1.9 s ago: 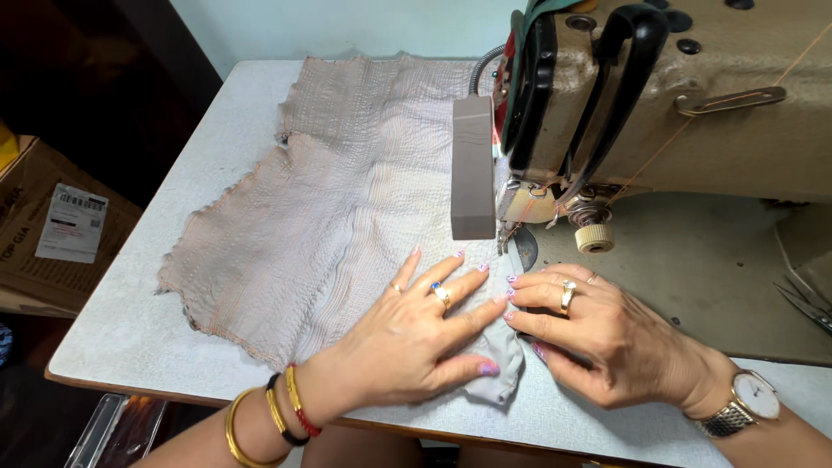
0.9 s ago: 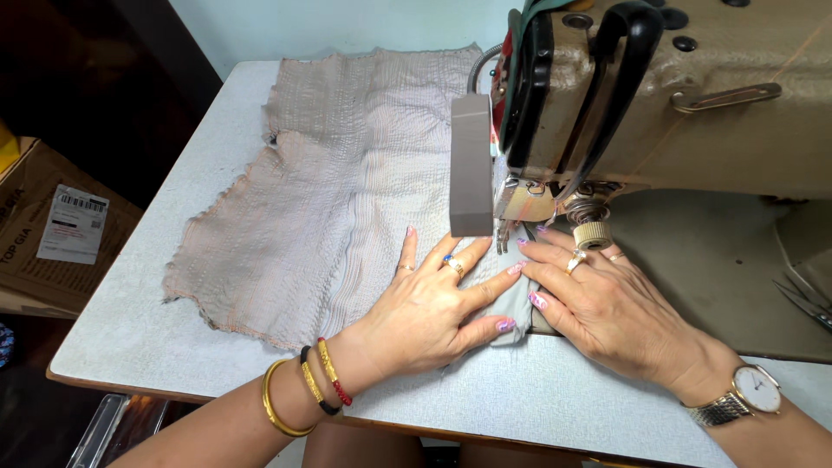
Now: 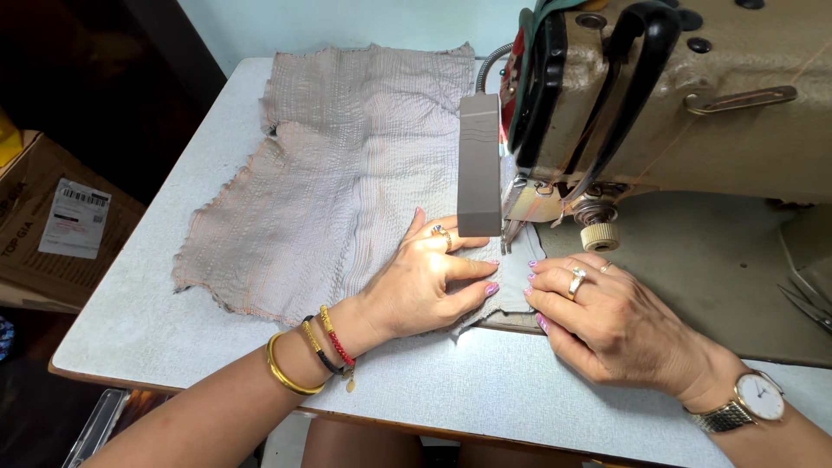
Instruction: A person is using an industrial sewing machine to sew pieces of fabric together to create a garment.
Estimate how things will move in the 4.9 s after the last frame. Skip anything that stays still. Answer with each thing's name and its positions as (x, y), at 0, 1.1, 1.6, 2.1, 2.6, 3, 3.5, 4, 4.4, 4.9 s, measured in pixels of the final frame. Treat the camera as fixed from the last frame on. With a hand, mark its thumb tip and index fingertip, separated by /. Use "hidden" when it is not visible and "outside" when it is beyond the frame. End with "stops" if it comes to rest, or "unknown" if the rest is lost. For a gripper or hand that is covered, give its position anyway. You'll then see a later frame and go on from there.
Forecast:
grey textured fabric piece: (358, 190) (349, 170) (345, 167) (331, 238) (402, 343) (442, 363) (622, 364) (641, 348) (643, 343) (650, 334)
dark metal thread snips: (811, 309) (811, 309) (811, 309) (814, 297) (822, 313) (829, 329) hidden hidden hidden hidden
left hand: (491, 291)/(498, 274) (487, 238)/(484, 239) (436, 188)/(436, 138) (402, 248)/(342, 220) (422, 364)/(421, 376) (442, 237)/(465, 221) (477, 366)/(482, 280) (528, 365)/(503, 275) (529, 351)/(491, 254) (530, 319)/(493, 224)
right hand: (541, 315)/(528, 302) (531, 291)/(524, 243) (532, 286)/(529, 231) (768, 295)/(789, 265) (773, 321)/(800, 297) (593, 379)/(613, 368) (687, 282)/(683, 268) (688, 233)/(667, 202) (679, 209)/(692, 216) (690, 194)/(697, 204)

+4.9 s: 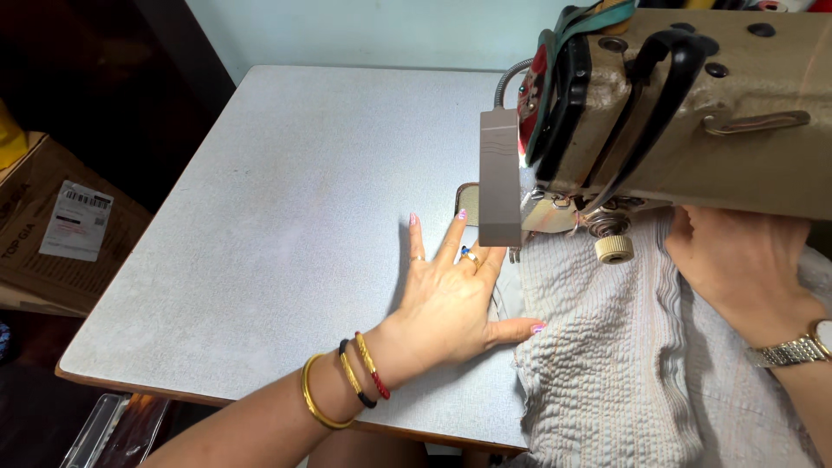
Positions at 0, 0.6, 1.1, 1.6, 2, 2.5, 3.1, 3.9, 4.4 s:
grey textured fabric piece: (657, 344) (647, 337) (665, 325) (672, 321) (671, 318) (670, 320) (671, 317) (649, 341) (594, 365)
left hand: (541, 329)/(504, 234) (541, 294)/(515, 196) (530, 307)/(495, 294) (533, 350)/(524, 286) (515, 341)/(519, 288) (499, 308)/(501, 275) (495, 275)/(492, 246) unknown
right hand: (693, 208)/(700, 218) (583, 236)/(601, 199) (589, 327)/(555, 270) (614, 317)/(562, 263) (616, 334)/(538, 292) (601, 335)/(534, 298) (581, 300)/(531, 262) (625, 214)/(650, 250) (607, 253)/(658, 262)

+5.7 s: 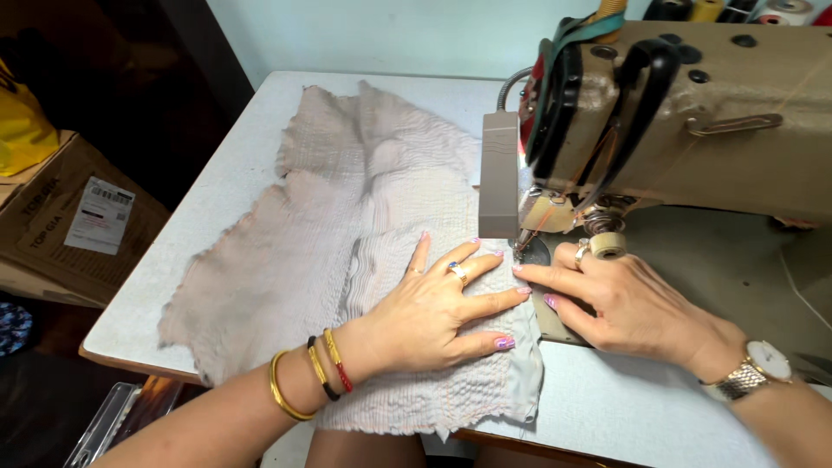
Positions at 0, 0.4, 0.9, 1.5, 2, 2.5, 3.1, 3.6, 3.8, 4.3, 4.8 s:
grey textured fabric piece: (358, 260) (363, 247) (365, 243) (370, 227) (371, 219) (373, 215) (378, 201) (375, 198) (374, 194) (375, 184) (375, 173)
left hand: (505, 345)/(526, 297) (500, 341)/(527, 297) (501, 336)/(529, 294) (503, 311)/(532, 267) (507, 336)/(527, 300) (505, 331)/(530, 297) (508, 297)/(537, 272) (501, 315)/(521, 303) (502, 308)/(520, 297) (503, 282)/(521, 273) (507, 252)/(480, 249)
right hand: (554, 298)/(519, 270) (570, 295)/(530, 271) (566, 299)/(525, 273) (572, 288)/(539, 260) (567, 293)/(529, 273) (569, 289)/(531, 265) (560, 295)/(533, 287) (559, 309)/(533, 300) (559, 299)/(533, 295) (569, 291)/(531, 267) (575, 283)/(532, 242)

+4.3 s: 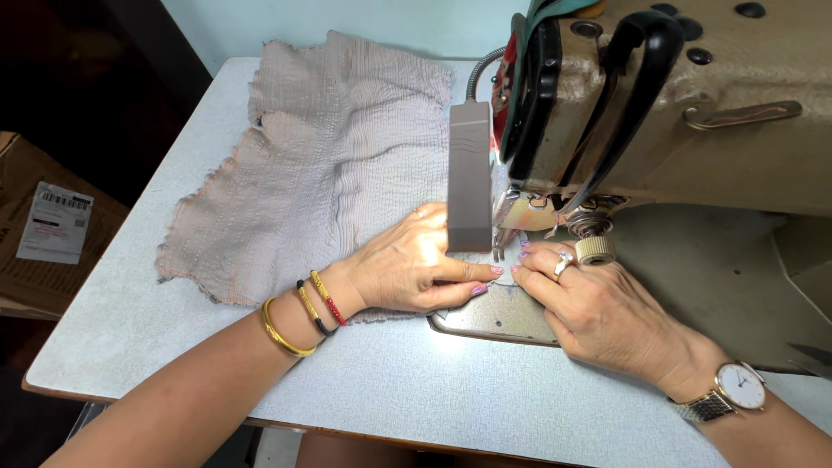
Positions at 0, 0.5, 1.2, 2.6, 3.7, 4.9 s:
grey textured fabric piece: (338, 186) (338, 174) (319, 233) (637, 369) (633, 371) (619, 358)
left hand: (483, 288)/(502, 277) (486, 254)/(457, 252) (383, 221)/(339, 199) (514, 351)/(501, 284) (514, 329)/(494, 295) (506, 288)/(495, 232)
right hand: (554, 293)/(513, 268) (561, 283)/(514, 241) (409, 379)/(402, 289) (684, 259)/(668, 277) (547, 307)/(616, 320) (577, 288)/(580, 241)

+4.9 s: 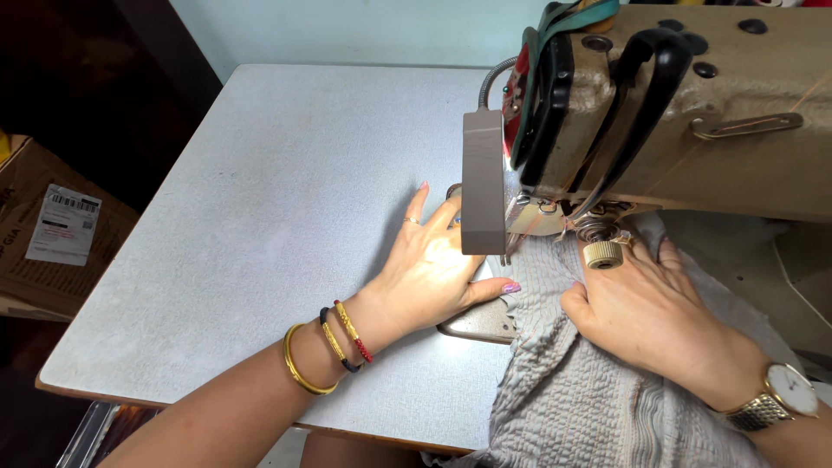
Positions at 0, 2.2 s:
grey textured fabric piece: (624, 358) (626, 376)
left hand: (513, 289)/(502, 233) outside
right hand: (582, 289)/(585, 244) (573, 260)/(603, 239)

